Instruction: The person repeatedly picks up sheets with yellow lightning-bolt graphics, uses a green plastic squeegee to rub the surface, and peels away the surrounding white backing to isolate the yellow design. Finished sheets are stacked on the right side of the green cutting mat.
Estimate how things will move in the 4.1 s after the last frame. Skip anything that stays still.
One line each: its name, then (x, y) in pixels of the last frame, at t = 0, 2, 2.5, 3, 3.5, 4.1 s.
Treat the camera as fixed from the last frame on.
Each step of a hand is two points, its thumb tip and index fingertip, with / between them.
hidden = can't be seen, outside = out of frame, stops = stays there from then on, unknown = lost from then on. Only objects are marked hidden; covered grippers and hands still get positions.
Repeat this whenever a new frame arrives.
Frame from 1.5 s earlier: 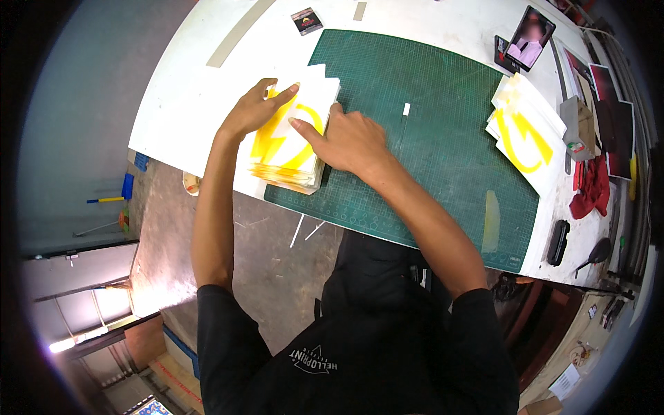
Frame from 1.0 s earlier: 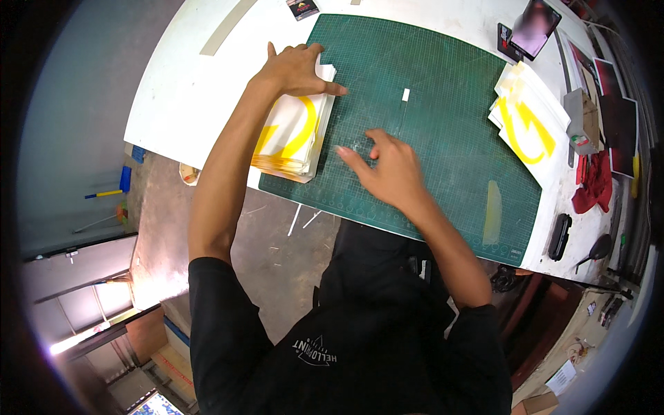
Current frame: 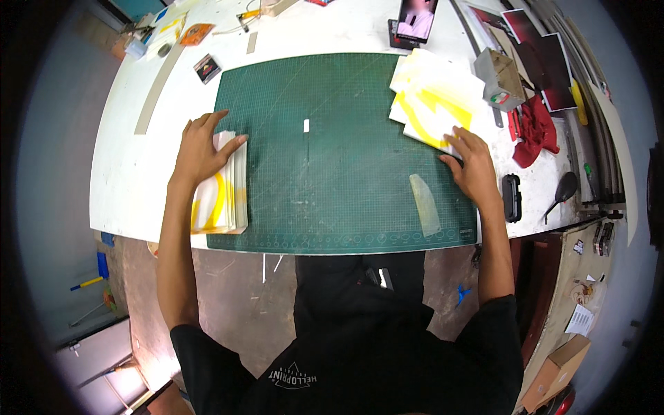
white paper bag with yellow lightning logo: (437, 109) (358, 215) (352, 193) (348, 176) (347, 189) (348, 189)
left hand: (245, 138)/(225, 116) (300, 212)/(301, 202) (314, 225)/(315, 171) (338, 223)/(344, 204) (341, 239)/(345, 217) (351, 253)/(343, 218)
right hand: (447, 153)/(451, 134) (388, 207)/(374, 202) (386, 229)/(394, 182) (385, 198)/(398, 174) (370, 237)/(371, 221) (402, 232)/(410, 210)

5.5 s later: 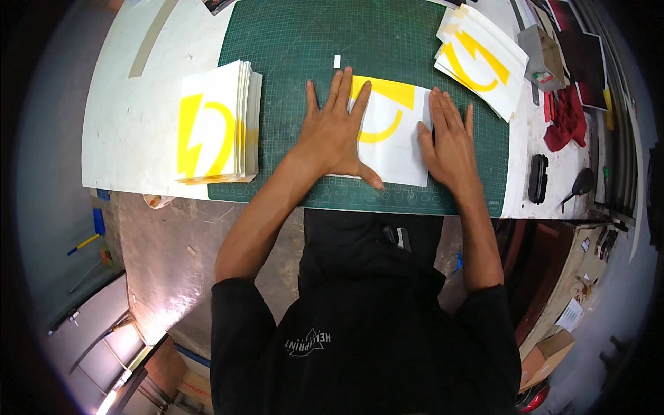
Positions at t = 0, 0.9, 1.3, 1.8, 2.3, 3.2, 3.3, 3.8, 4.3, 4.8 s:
white paper bag with yellow lightning logo: (382, 130) (379, 136) (379, 133) (378, 149) (376, 151) stops
left hand: (376, 188)/(363, 85) (354, 159)/(359, 131) (338, 148)/(346, 136) (351, 187)/(361, 172) (326, 181)/(325, 161) (359, 206)/(360, 180) (359, 205)/(360, 180) (352, 205)/(357, 180) (348, 184)/(354, 169) (341, 184)/(346, 171)
right hand: (420, 129)/(428, 93) (404, 158)/(399, 145) (412, 155)/(411, 152) (404, 190)/(396, 175) (404, 194)/(395, 179) (395, 206)/(393, 185) (395, 206)/(393, 185) (399, 203)/(395, 185) (396, 191)/(397, 180) (426, 188)/(425, 172)

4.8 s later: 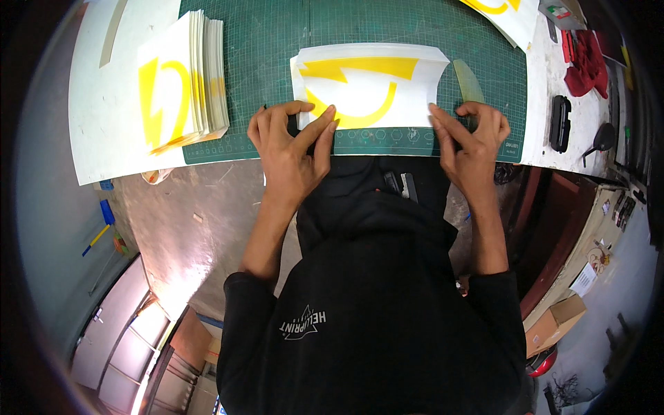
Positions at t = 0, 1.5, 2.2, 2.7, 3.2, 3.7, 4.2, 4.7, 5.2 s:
white paper bag with yellow lightning logo: (367, 87) (361, 86) (368, 87) (368, 87) (371, 87) (385, 84) (387, 86) (382, 76) (379, 73)
translucent green plastic squeegee: (469, 87) (469, 87) (469, 87) (387, 54) (415, 95) (414, 81) (400, 151) (411, 174) (402, 131)
left hand: (328, 126)/(332, 110) (393, 136)/(386, 106) (378, 106)/(334, 55) (378, 109)/(335, 58) (382, 108)/(335, 57) (370, 101)/(347, 72) (370, 81)/(375, 50) (370, 91)/(361, 48) (377, 114)/(379, 64)
right hand: (432, 126)/(429, 107) (363, 64)/(357, 38) (412, 90)/(428, 50) (403, 78)/(408, 58) (420, 117)/(431, 98) (438, 99)/(430, 84) (428, 141)/(410, 132) (435, 177)/(426, 166) (426, 136)/(407, 120)

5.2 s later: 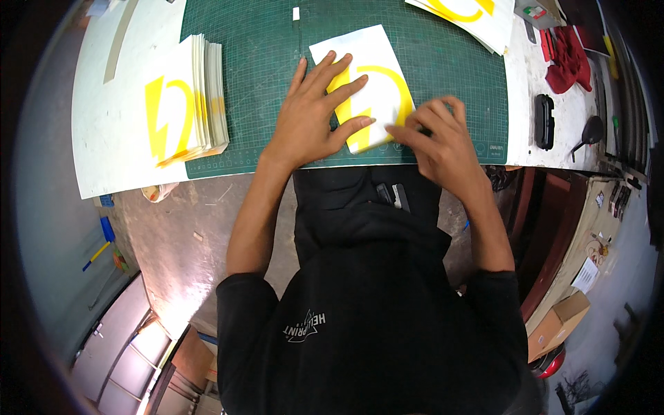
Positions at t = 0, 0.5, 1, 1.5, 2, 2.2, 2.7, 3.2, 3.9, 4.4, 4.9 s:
white paper bag with yellow lightning logo: (365, 89) (366, 87) (167, 54) (172, 105) stops
white paper bag with yellow lightning logo: (465, 12) (465, 12) outside outside (332, 116) (356, 112) (377, 133) (394, 116) (369, 117) (374, 74) (365, 67)
translucent green plastic squeegee: (384, 139) (468, 113) (478, 121) stops
left hand: (365, 128)/(365, 81) (375, 152)/(367, 83) (138, 135)/(132, 123) (182, 161)/(177, 149) (294, 120)/(307, 112) (291, 124)/(313, 114) (303, 109)/(322, 114) (304, 108)/(319, 106) (334, 107)/(327, 89) (330, 104)/(324, 54) (334, 107)/(307, 75)
right hand: (412, 146)/(392, 131) (473, 130)/(478, 109) (464, 39)/(460, 20) (480, 47)/(473, 36) (389, 156)/(394, 128) (415, 106)/(413, 96) (446, 137)/(450, 135) (439, 106)/(426, 99) (420, 84)/(399, 89) (416, 117)/(415, 91) (408, 88)/(413, 86)

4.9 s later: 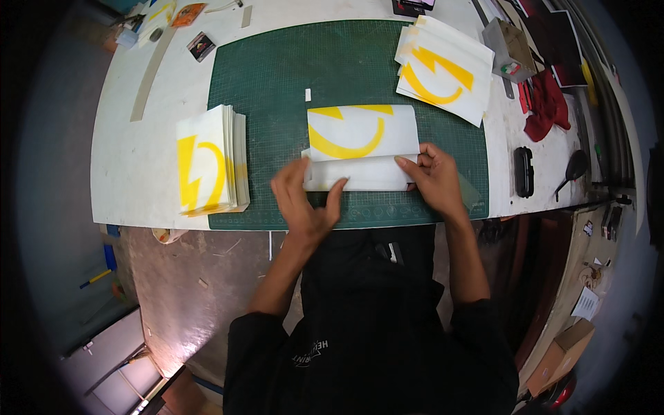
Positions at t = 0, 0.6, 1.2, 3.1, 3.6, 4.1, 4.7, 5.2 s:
white paper bag with yellow lightning logo: (362, 146) (360, 158) (359, 164) (363, 156) (357, 161) (357, 162) (360, 161) (363, 161)
translucent green plastic squeegee: (469, 193) (469, 193) (469, 193) (469, 193) (469, 193) (469, 193) (463, 181) (364, 215)
left hand: (338, 179)/(316, 153) (354, 212)/(355, 191) (326, 236)/(312, 210) (336, 203)/(323, 163) (330, 213)/(321, 121) (330, 220)/(315, 125) (345, 219)/(321, 132) (346, 204)/(322, 132)
right hand: (398, 161)/(403, 158) (386, 206)/(384, 191) (366, 229)/(364, 208) (335, 162)/(338, 128) (373, 150)/(388, 120) (409, 220)/(425, 187) (463, 185)/(483, 184) (379, 226)/(384, 212)

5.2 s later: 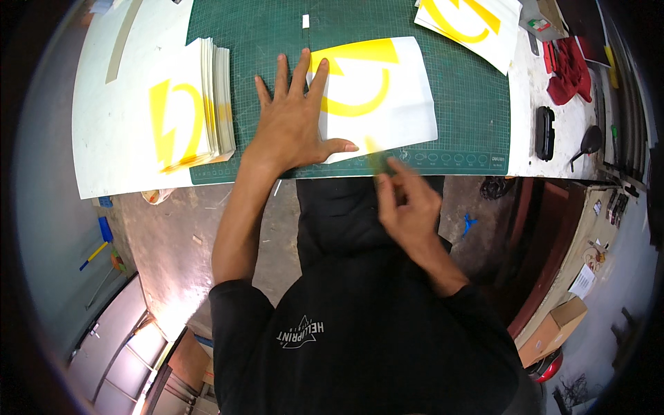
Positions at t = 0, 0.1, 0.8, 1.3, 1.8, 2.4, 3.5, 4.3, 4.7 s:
white paper bag with yellow lightning logo: (371, 98) (367, 98) (368, 101) (369, 103) (362, 98) (370, 120) (369, 121) (366, 121) (373, 120)
translucent green plastic squeegee: (377, 161) (434, 148) (350, 181) (343, 59) (462, 79) stops
right hand: (390, 174)/(396, 157) (429, 166)/(439, 151) (357, 198)/(361, 178) (355, 70)/(356, 51) (422, 111)/(420, 84) (397, 170)/(392, 152) (401, 175)/(402, 151) (387, 130)/(382, 95) (416, 121)/(433, 91)

